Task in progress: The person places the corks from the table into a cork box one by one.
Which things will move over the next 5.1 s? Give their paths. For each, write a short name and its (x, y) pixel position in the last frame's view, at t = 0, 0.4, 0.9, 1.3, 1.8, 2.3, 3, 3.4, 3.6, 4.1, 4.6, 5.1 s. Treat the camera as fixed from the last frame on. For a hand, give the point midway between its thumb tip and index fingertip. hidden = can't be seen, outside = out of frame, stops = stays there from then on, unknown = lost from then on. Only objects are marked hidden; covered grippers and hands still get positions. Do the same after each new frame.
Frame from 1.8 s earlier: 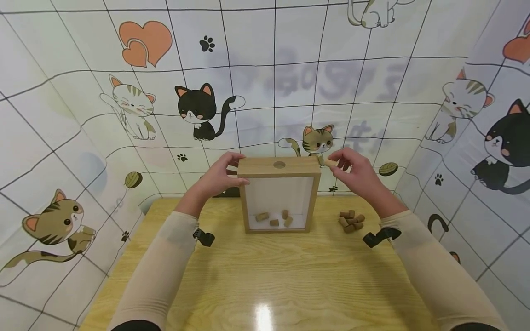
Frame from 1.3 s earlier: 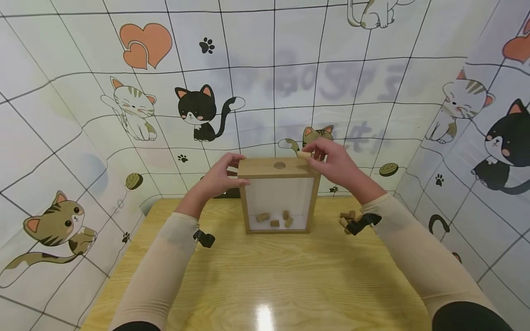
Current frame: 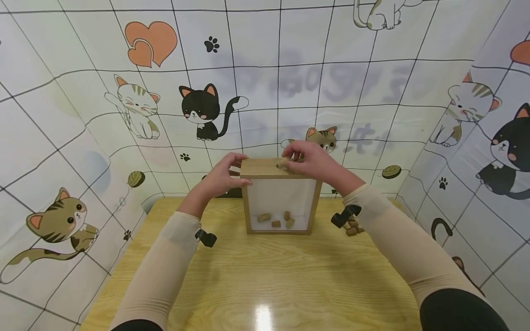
tan cork: (283, 163) (283, 164) (284, 164) (276, 216) stops
tan cork: (351, 231) (351, 231) (351, 231) (351, 231) (351, 231) (351, 231) (351, 231) (351, 230) (351, 230) (350, 230) (348, 224) (343, 215)
right hand: (287, 162) (286, 163) (285, 164) (290, 161) (330, 163) (350, 195) (355, 230) (354, 233) (354, 233) (352, 233) (351, 227) (345, 216)

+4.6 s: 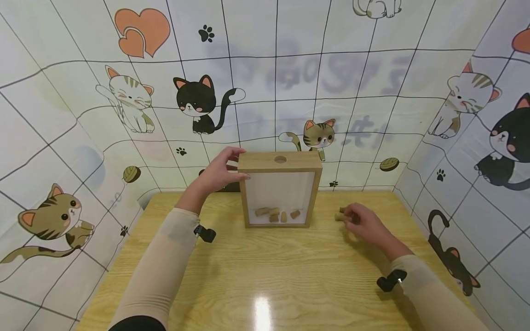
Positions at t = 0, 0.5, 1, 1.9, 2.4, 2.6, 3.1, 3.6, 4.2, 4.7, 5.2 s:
tan cork: (346, 218) (341, 208) (342, 186) (326, 159) (307, 148) (299, 145) (284, 150) (281, 155) (281, 158) (283, 209) (283, 209)
right hand: (349, 221) (343, 210) (343, 187) (327, 159) (309, 148) (301, 146) (289, 152) (285, 154) (284, 156) (287, 156) (326, 160)

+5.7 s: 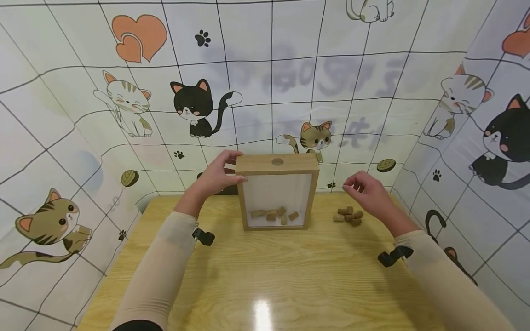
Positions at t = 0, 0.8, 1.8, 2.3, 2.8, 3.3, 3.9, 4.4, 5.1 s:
tan cork: (356, 222) (356, 222) (356, 222) (357, 222) (353, 218) (348, 201) (345, 176) (334, 157) (309, 151)
right hand: (348, 187) (359, 218) (358, 223) (359, 226) (355, 219) (349, 201) (346, 177) (336, 158) (313, 152)

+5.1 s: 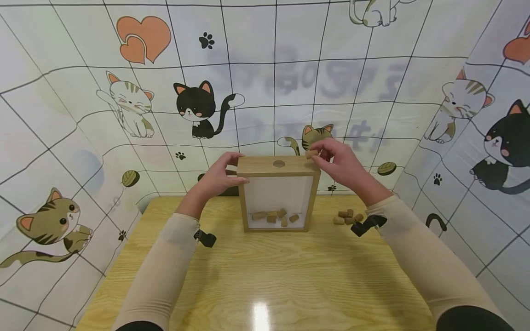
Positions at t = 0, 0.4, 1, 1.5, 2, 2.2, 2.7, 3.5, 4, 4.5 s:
tan cork: (311, 154) (298, 154) (285, 156) (281, 161) (261, 204) (253, 222) stops
right hand: (315, 154) (303, 152) (291, 156) (287, 159) (286, 160) (292, 159) (336, 167) (345, 207) (340, 219) (340, 220)

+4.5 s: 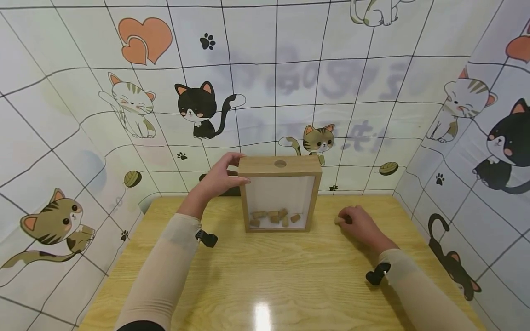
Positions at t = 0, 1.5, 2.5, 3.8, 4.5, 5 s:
light tan cork: (340, 221) (340, 190) (323, 157) (283, 160) (282, 163) (291, 214)
right hand: (342, 220) (342, 189) (328, 158) (288, 161) (286, 162) (292, 161)

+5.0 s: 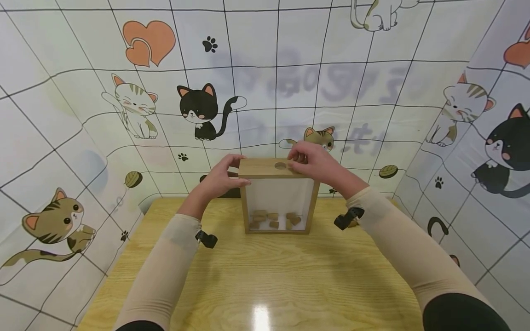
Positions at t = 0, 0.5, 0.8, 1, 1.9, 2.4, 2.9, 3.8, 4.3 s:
tan cork: (359, 221) (359, 221) (359, 221) (359, 221) (359, 221) (360, 220) (360, 219) (363, 208) (353, 194)
right hand: (292, 163) (319, 162) (343, 172) (352, 180) (365, 207) (363, 216) (363, 220) (366, 208) (354, 194)

